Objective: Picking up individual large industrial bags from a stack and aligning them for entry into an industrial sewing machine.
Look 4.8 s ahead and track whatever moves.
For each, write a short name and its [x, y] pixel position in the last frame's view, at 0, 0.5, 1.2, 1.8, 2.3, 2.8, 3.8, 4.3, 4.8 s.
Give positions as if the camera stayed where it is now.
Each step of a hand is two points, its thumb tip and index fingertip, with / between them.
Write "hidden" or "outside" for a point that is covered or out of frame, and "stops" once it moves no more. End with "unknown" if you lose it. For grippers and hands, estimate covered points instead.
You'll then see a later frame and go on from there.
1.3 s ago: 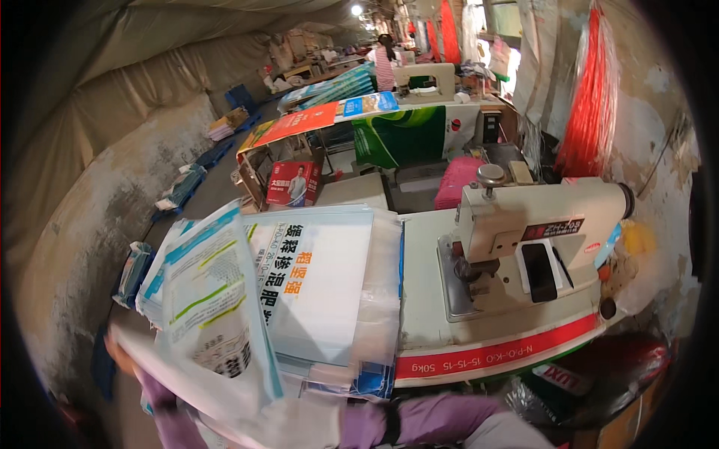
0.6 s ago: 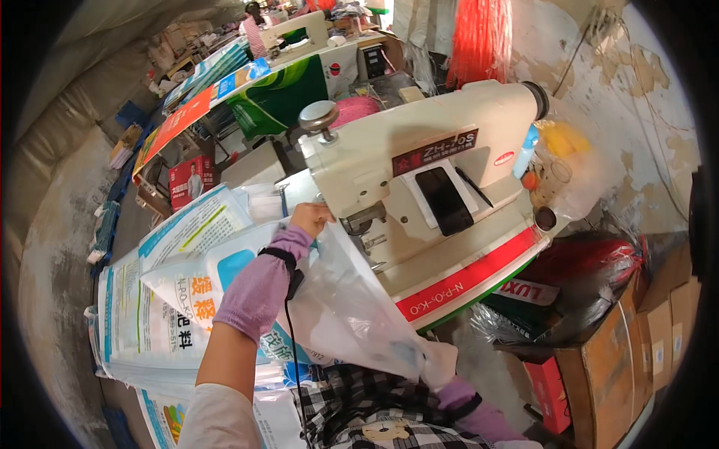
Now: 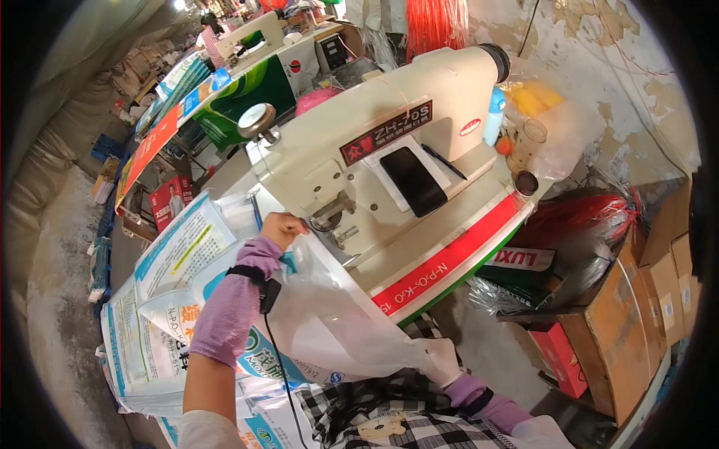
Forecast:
white and teal printed woven bag: [275, 314] [271, 312] [218, 317] [243, 294] [254, 292] [265, 289] [240, 311] [239, 268] [223, 282]
left hand: [299, 230]/[305, 230] [287, 236]/[300, 230] [322, 376]/[326, 364] [357, 344]/[356, 348] [315, 370]/[330, 358] [433, 366]/[429, 357] [366, 407]/[365, 403] [316, 359]/[330, 337] [116, 243]/[120, 226]
right hand: [411, 347]/[409, 345] [405, 358]/[402, 351] [321, 328]/[309, 328] [354, 369]/[339, 354] [360, 370]/[356, 338] [365, 291]/[366, 296] [347, 324]/[353, 302] [338, 277]/[335, 246] [334, 293]/[340, 286]

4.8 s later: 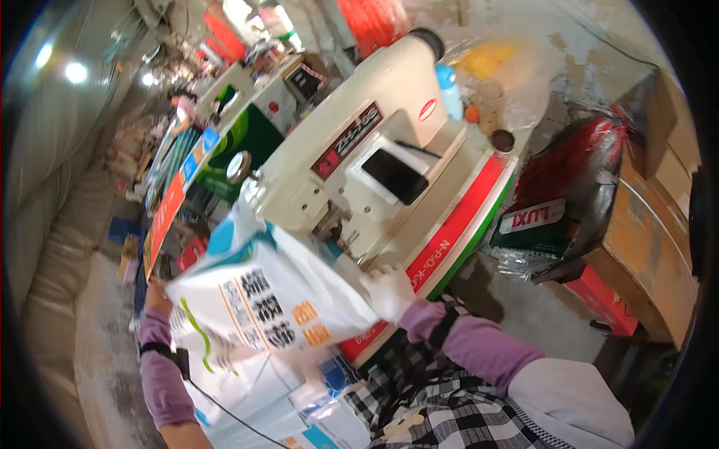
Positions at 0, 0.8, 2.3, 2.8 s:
white and teal printed woven bag: [264, 303] [259, 319] [223, 356] [240, 381]
left hand: [163, 291]/[164, 277] [412, 292]/[403, 255] [206, 429]/[206, 426] [334, 448]/[334, 444]
right hand: [361, 291]/[366, 284] [389, 388]/[399, 382] [300, 426]/[301, 415] [296, 319]/[287, 303]

